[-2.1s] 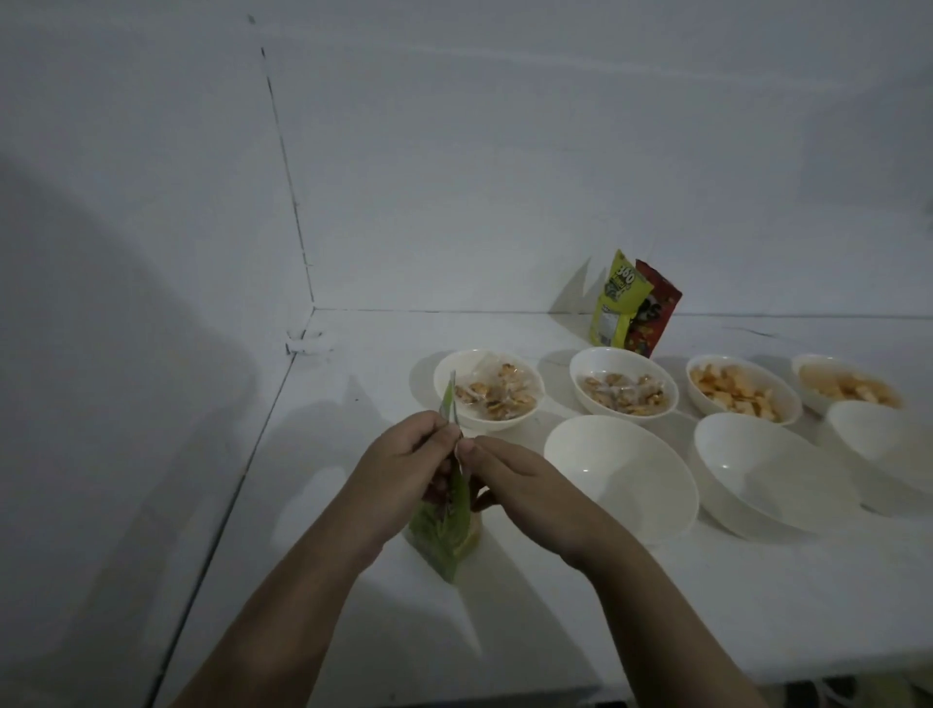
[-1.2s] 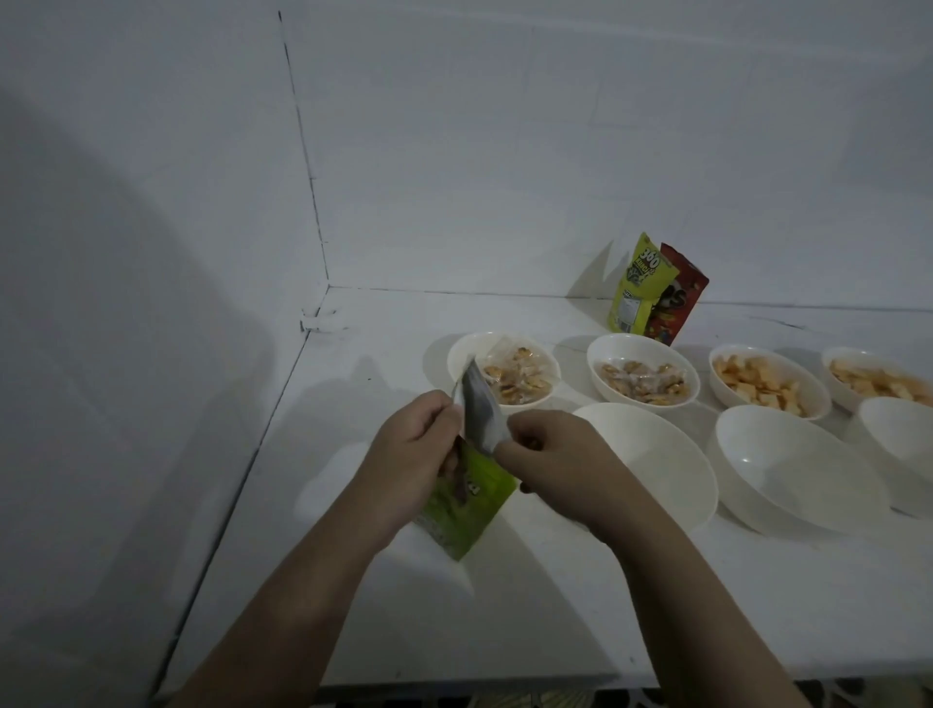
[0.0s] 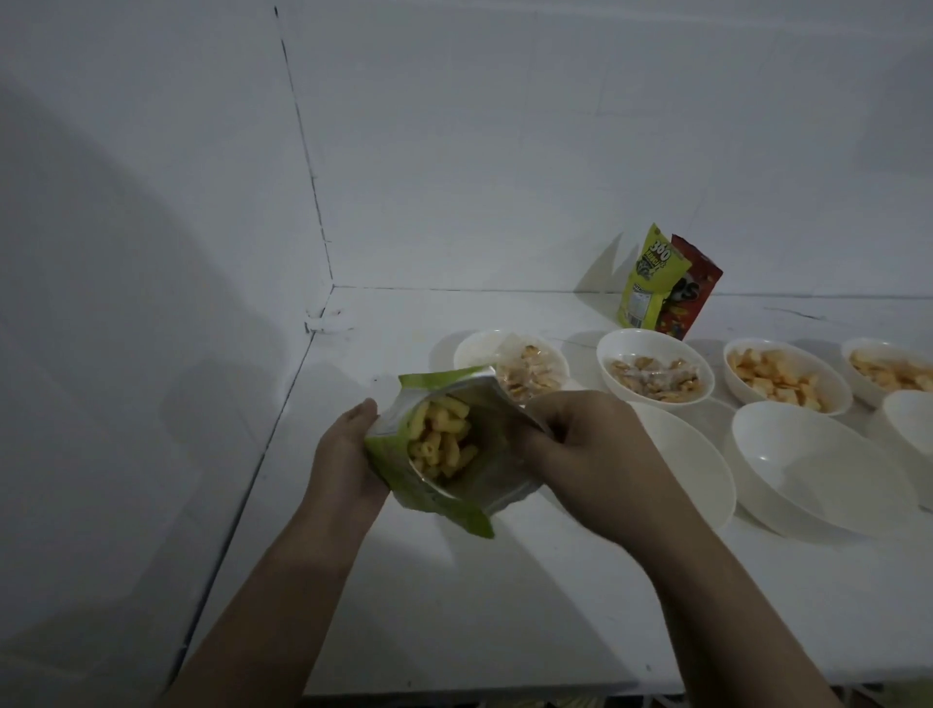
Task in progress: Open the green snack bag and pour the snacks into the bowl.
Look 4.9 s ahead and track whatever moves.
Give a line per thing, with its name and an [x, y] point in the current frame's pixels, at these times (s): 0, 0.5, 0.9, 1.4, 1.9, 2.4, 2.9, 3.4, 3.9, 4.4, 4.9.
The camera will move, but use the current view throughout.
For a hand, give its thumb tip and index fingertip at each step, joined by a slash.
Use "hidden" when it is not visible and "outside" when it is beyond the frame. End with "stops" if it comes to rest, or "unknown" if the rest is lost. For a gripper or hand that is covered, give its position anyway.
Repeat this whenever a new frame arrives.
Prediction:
green Deka snack bag: [449, 450] [496, 438] [533, 418] [560, 392] [578, 396] [575, 399] [582, 396] [589, 393] [594, 392] [606, 386] [623, 398]
yellow snack sticks: [440, 436] hidden hidden hidden hidden hidden [644, 507] stops
left hand: [387, 408]/[395, 412] [429, 387]/[459, 396] [459, 369]/[483, 373] [448, 338]/[471, 358] [481, 326]/[500, 367] [481, 319]/[497, 362] [493, 311]/[495, 359] [501, 308]/[498, 358] [511, 304]/[509, 360] [530, 300]/[513, 359] [562, 307]/[544, 364]
right hand: [510, 422]/[524, 457] [546, 381]/[554, 430] [596, 372]/[591, 384] [655, 313]/[622, 333] [656, 362]/[645, 380] [654, 365]/[644, 382] [661, 370]/[649, 379] [667, 368]/[658, 380] [669, 371]/[660, 377] [678, 373]/[669, 378] [671, 378]/[641, 370]

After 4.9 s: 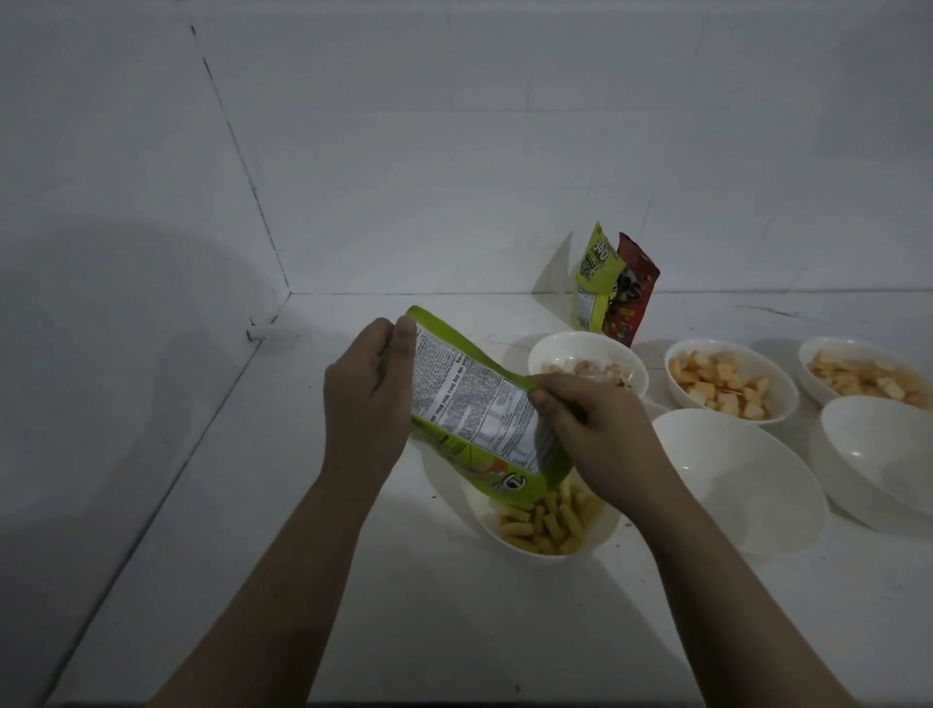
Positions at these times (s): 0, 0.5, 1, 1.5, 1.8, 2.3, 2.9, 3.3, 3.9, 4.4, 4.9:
green Deka snack bag: [478, 412] [506, 367] [513, 376] [518, 381] [525, 403] [555, 377] [564, 364] [529, 344] [476, 386] [567, 356] outside
left hand: [404, 320]/[391, 378] [455, 367]/[416, 323] [489, 360]/[479, 326] [495, 366]/[488, 332] [503, 371]/[493, 341] [515, 398]/[517, 371] [516, 309]/[524, 299] [481, 304]/[488, 293] [444, 367]/[421, 348] [481, 366]/[467, 347] [761, 393]/[787, 385]
right hand: [537, 390]/[508, 381] [590, 376]/[566, 363] [606, 372]/[569, 358] [599, 345]/[578, 315] [583, 356]/[589, 350] [629, 330]/[619, 316] [587, 359]/[579, 333] [570, 417]/[561, 400] [563, 414]/[553, 399] [638, 395]/[631, 372] outside

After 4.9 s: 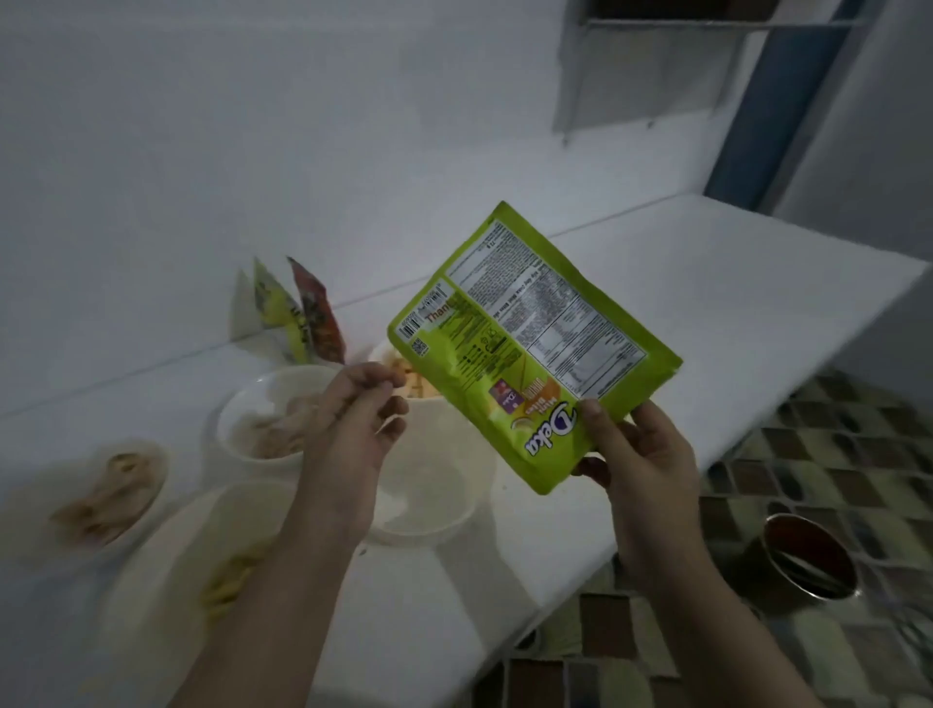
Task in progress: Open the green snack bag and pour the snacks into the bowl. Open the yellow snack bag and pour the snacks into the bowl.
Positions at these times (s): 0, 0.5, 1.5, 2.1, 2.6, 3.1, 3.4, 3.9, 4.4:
green Deka snack bag: [531, 346] [907, 335] outside [844, 556] outside hidden hidden hidden hidden
left hand: [391, 389]/[391, 379] [750, 357]/[773, 349] [913, 432]/[932, 430] [838, 499]/[849, 495] outside [879, 257]/[899, 246] [688, 241]/[709, 246] [246, 346]/[289, 345] [107, 320]/[128, 316]
right hand: [590, 406]/[583, 383] outside outside [854, 565]/[840, 573] outside outside [748, 231]/[741, 238] [355, 301]/[344, 322] [258, 262]/[273, 258]

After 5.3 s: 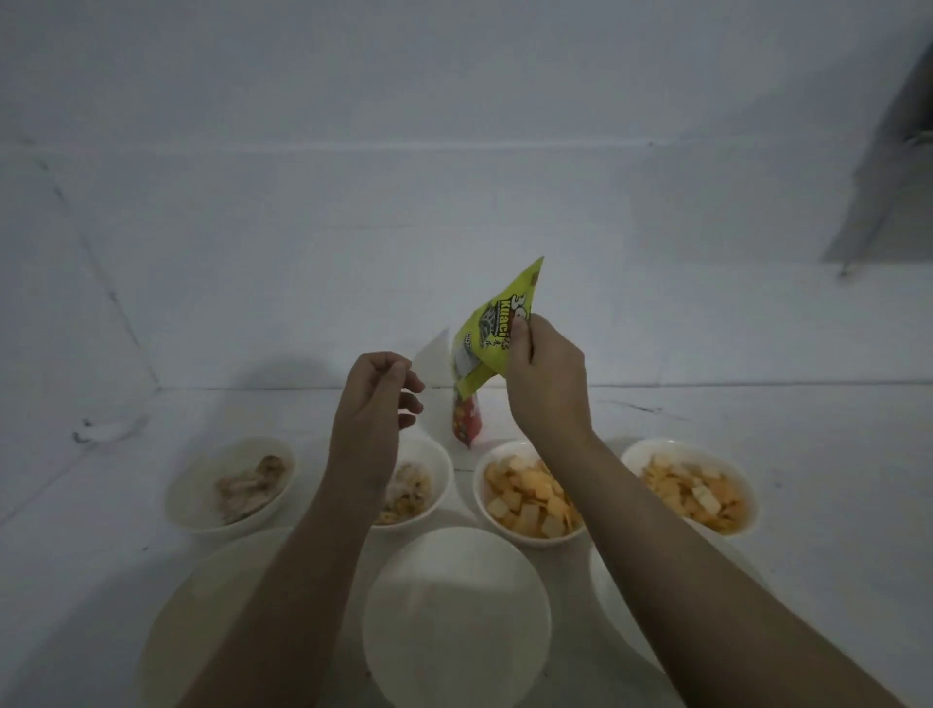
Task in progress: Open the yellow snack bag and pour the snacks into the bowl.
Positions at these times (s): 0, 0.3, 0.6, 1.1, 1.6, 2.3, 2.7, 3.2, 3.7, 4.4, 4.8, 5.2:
yellow 360 snack bag: [493, 333] [674, 381] [859, 476] [930, 621] [915, 622] [919, 625] [915, 622] [918, 617] [927, 612] [913, 605] [911, 605] [899, 598]
left hand: [397, 369]/[411, 372] [581, 416]/[599, 426] [828, 475]/[859, 490] outside outside outside outside outside outside outside outside outside/[925, 500]
right hand: [522, 315]/[518, 358] [756, 373]/[732, 423] outside outside outside outside outside outside outside outside outside outside

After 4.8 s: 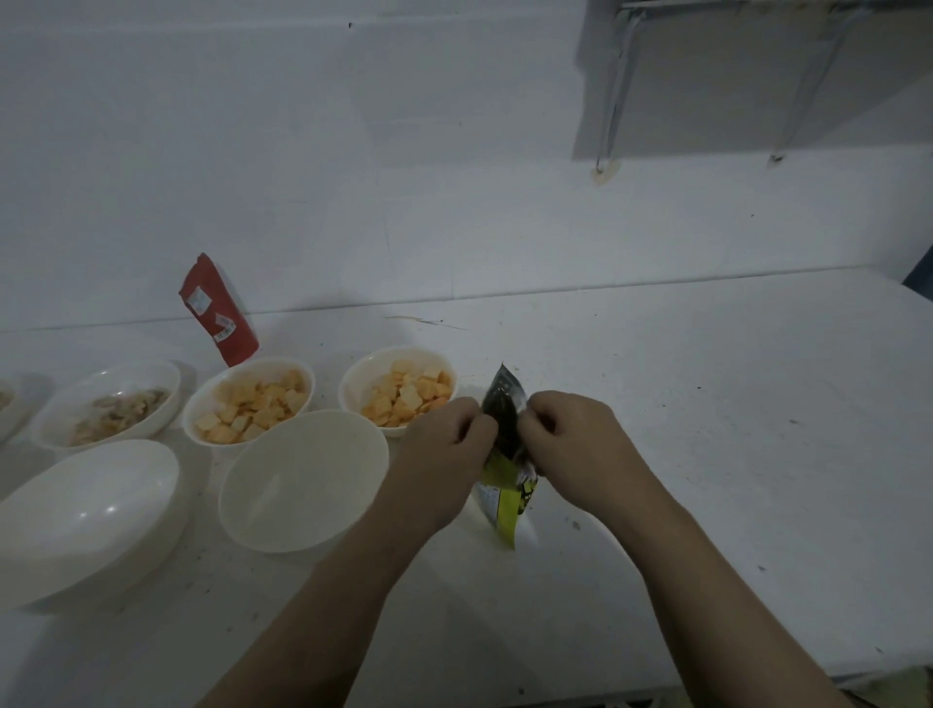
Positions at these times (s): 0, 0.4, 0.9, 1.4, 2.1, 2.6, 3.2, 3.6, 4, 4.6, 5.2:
yellow 360 snack bag: [506, 460] [500, 455] [512, 412] [429, 410] [104, 390] outside outside outside outside outside outside
dark sunflower seeds: hidden hidden [511, 406] [440, 412] [182, 390] [129, 446] [68, 510] [67, 554] stops
left hand: [492, 412]/[477, 448] [477, 404]/[481, 368] [457, 391]/[475, 402] [379, 375]/[412, 384] [50, 364]/[85, 365] outside outside outside outside outside outside
right hand: [522, 406]/[541, 440] [525, 408]/[545, 442] [565, 365]/[586, 414] [460, 405]/[479, 447] [127, 373]/[169, 416] outside [31, 410]/[13, 420] [49, 434]/[40, 443] [52, 433]/[37, 444] [48, 435]/[19, 448] outside

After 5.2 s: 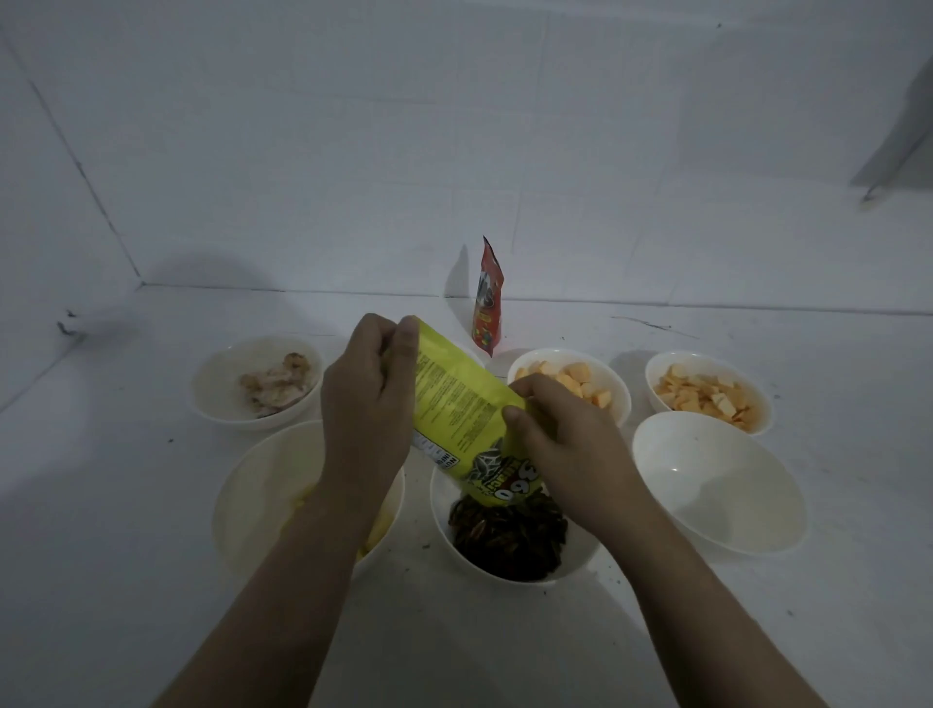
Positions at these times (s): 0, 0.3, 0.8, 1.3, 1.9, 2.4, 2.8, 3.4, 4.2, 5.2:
yellow 360 snack bag: [466, 418] [499, 400] [518, 402] [528, 410] [528, 411] [562, 382] [533, 412] [499, 394] [677, 338] outside
left hand: [407, 320]/[404, 363] [449, 349]/[430, 337] [508, 370]/[493, 351] [518, 368]/[504, 350] [516, 370]/[508, 347] [529, 441]/[532, 396] [503, 352]/[510, 352] [453, 318]/[463, 326] [545, 340]/[531, 308] outside
right hand: [510, 404]/[497, 396] [563, 406]/[550, 409] [608, 403]/[599, 356] [602, 392]/[582, 355] [580, 359]/[558, 338] [629, 331]/[613, 315] [585, 360]/[566, 346] [536, 449]/[524, 437] [751, 411]/[748, 415] outside

